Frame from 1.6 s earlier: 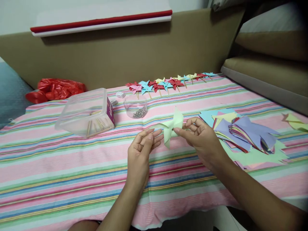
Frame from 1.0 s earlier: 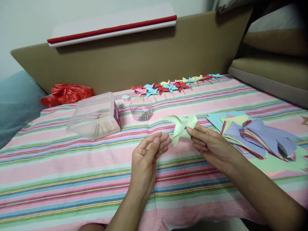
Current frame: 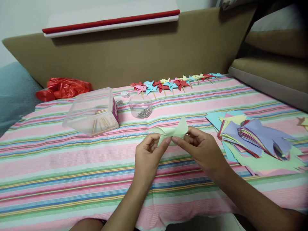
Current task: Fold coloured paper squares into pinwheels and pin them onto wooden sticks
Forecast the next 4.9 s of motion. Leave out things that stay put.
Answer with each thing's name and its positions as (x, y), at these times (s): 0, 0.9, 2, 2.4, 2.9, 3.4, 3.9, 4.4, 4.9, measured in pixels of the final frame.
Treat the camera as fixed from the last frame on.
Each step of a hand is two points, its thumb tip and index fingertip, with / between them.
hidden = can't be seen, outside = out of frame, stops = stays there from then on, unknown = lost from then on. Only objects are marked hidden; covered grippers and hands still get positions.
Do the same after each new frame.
light green paper pinwheel: (171, 133) (187, 124) (179, 133) (180, 132) (179, 133) (178, 135) (177, 136) stops
left hand: (171, 138)/(168, 140) (164, 150)/(163, 143) (139, 135)/(136, 134) (135, 133)/(134, 131) (134, 134)/(134, 130) (135, 135)/(135, 131) (140, 137)/(140, 134) stops
right hand: (172, 138)/(177, 141) (187, 124)/(186, 120) (178, 133)/(176, 130) (179, 133)/(177, 130) (178, 134)/(176, 131) (177, 136)/(176, 132) (175, 137)/(174, 136) (175, 138)/(173, 135) (175, 140)/(172, 136)

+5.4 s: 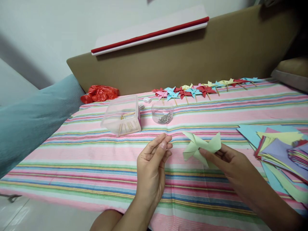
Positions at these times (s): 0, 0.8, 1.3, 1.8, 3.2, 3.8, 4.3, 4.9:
light green paper pinwheel: (201, 148) (199, 149) (198, 149) (198, 150) (214, 132) (242, 124) (227, 144) (231, 154)
thin wooden stick: hidden hidden hidden hidden hidden (194, 127) (200, 136) hidden
left hand: (168, 142)/(163, 134) (166, 141)/(164, 138) (159, 139)/(165, 140) (159, 137)/(158, 140) (134, 98)/(124, 100) (194, 145)/(195, 149) (198, 150)/(203, 155) (187, 152)/(194, 149)
right hand: (201, 149)/(196, 145) (198, 150)/(195, 146) (198, 151)/(195, 146) (198, 150)/(194, 147) (217, 130)/(208, 130) (244, 128)/(227, 124) (225, 146)/(230, 146) (231, 153)/(237, 154)

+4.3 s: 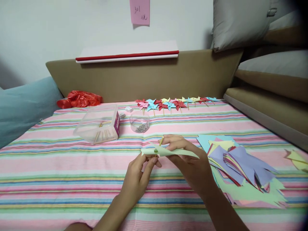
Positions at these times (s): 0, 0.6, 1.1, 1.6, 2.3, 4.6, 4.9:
light green paper pinwheel: (166, 152) (161, 161) (160, 160) (164, 145) (145, 129) (186, 104) (186, 104)
thin wooden stick: (159, 146) hidden hidden (153, 156) (146, 154) (189, 111) (189, 111)
left hand: (156, 158)/(160, 162) (151, 160)/(157, 158) (151, 159)/(157, 158) (149, 158)/(156, 159) (147, 148)/(149, 150) (183, 181)/(180, 190) (189, 188)/(174, 194)
right hand: (166, 153)/(166, 154) (167, 158)/(162, 159) (166, 158)/(162, 159) (167, 148)/(167, 147) (167, 143)/(163, 148) unknown

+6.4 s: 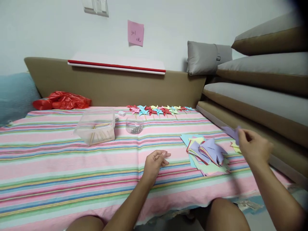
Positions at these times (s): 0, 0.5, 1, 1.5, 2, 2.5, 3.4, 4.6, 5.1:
purple paper square: (232, 133) (162, 137) (161, 143) (159, 145) (162, 146) (155, 140) (156, 137) (159, 140) (169, 137)
left hand: (167, 151)/(168, 154) (142, 139)/(144, 139) (146, 142)/(145, 137) (152, 144)/(149, 139) (153, 145)/(149, 140) (152, 144)/(149, 139) (153, 144)/(152, 139) (157, 147)/(155, 145) (155, 147)/(153, 139)
right hand: (239, 131)/(237, 131) (171, 127)/(168, 129) (166, 140)/(164, 141) (164, 141)/(161, 141) (164, 142)/(164, 137) (161, 147)/(166, 130) (158, 149)/(156, 150) (160, 146)/(163, 137) (167, 139)/(165, 142)

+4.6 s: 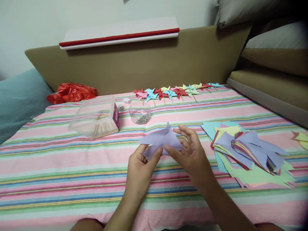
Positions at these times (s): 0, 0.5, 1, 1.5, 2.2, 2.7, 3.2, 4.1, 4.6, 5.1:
purple paper square: (163, 141) (180, 136) (186, 132) (186, 132) (186, 132) (182, 134) (169, 141) (154, 140) (157, 141) (162, 142)
left hand: (164, 147)/(162, 142) (160, 147)/(158, 134) (155, 145)/(160, 138) (156, 145)/(160, 141) (161, 148)/(161, 144) (166, 150)/(162, 141) (169, 148)/(167, 145) (153, 141)/(153, 145) (158, 143)/(154, 148) (163, 145)/(160, 153)
right hand: (167, 146)/(173, 130) (179, 136)/(177, 138) (184, 133)/(186, 133) (184, 132)/(187, 133) (183, 133)/(185, 134) (181, 134)/(183, 134) (169, 141)/(168, 138) (171, 151)/(164, 145) (165, 148)/(163, 150) (167, 147)/(167, 150)

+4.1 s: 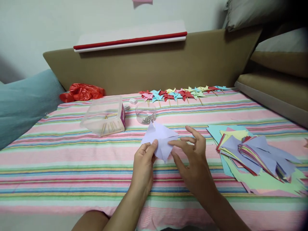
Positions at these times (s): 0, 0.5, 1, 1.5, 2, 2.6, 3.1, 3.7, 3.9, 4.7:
purple paper square: (160, 139) (163, 140) (168, 141) (168, 141) (171, 141) (182, 137) (174, 142) (159, 140) (162, 139) (169, 141)
left hand: (160, 140)/(159, 144) (164, 142)/(160, 147) (169, 144)/(166, 151) (169, 145)/(165, 151) (169, 146)/(162, 156) (175, 151)/(170, 142) (171, 145)/(171, 150) (157, 139)/(157, 142) (162, 141)/(161, 147) (169, 144)/(166, 152)
right hand: (177, 151)/(170, 144) (171, 148)/(168, 149) (172, 147)/(173, 150) (171, 147)/(173, 152) (175, 144)/(178, 138) (180, 142)/(177, 140) (174, 146)/(170, 143) (168, 154)/(164, 153) (169, 149)/(167, 152) (172, 146)/(173, 148)

